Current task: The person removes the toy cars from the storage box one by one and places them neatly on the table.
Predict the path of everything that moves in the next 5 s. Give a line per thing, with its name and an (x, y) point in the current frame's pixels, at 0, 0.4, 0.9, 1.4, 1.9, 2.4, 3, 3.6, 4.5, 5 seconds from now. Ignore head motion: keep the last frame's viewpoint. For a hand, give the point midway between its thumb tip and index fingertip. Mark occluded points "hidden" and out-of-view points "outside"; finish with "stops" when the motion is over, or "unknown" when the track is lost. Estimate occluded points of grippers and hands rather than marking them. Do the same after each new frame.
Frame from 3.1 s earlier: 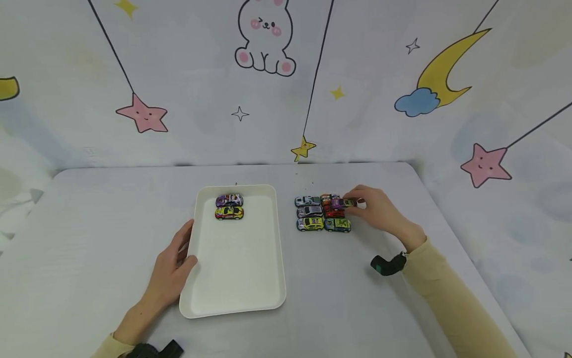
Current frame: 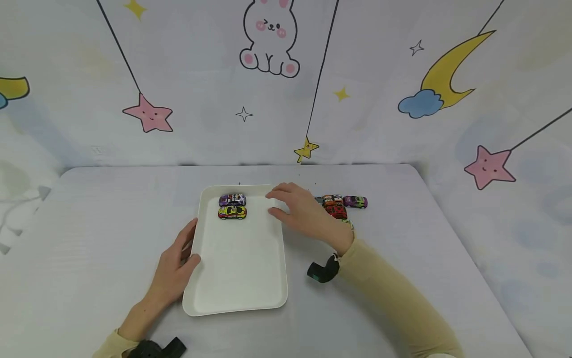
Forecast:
yellow and magenta toy car: (232, 213) (232, 213) (234, 213) (248, 215) (261, 216) (260, 212) (289, 209) (311, 211) (339, 209) (357, 210)
right hand: (269, 205) (230, 210) (231, 215) (246, 217) (258, 218) (257, 214) (285, 212) (307, 213) (335, 211) (354, 210)

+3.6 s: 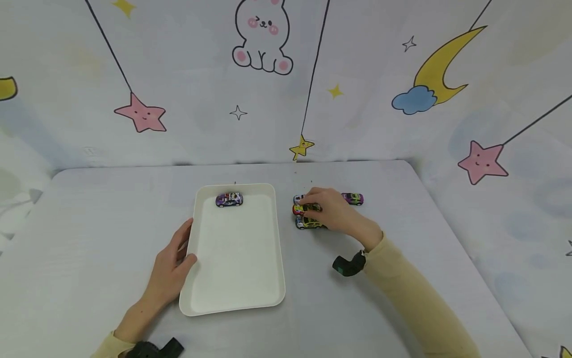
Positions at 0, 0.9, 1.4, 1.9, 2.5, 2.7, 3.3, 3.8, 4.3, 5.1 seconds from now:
yellow and magenta toy car: (307, 209) (334, 207) (353, 207) stops
right hand: (303, 211) (331, 208) (350, 207) (356, 211) (356, 211) (355, 211) (355, 210) (346, 210) (288, 206) (228, 206)

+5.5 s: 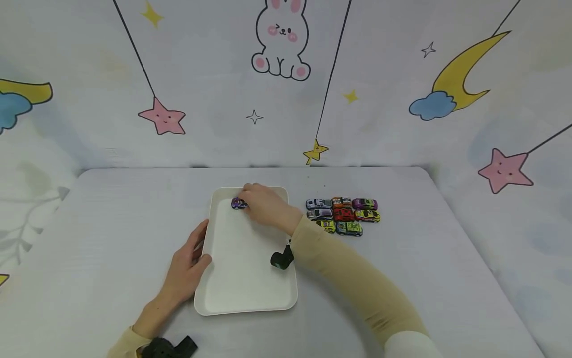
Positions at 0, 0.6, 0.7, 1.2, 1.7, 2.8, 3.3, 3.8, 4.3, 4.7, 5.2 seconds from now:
purple and white toy car: (244, 203) (261, 207) (264, 207) (270, 209) (268, 212) (303, 214) (323, 223) (337, 228) (362, 228) (371, 226) (377, 229)
right hand: (243, 205) (261, 207) (265, 209) (273, 211) (268, 214) (305, 216) (324, 226) (339, 230) (364, 229) (374, 228) (381, 229)

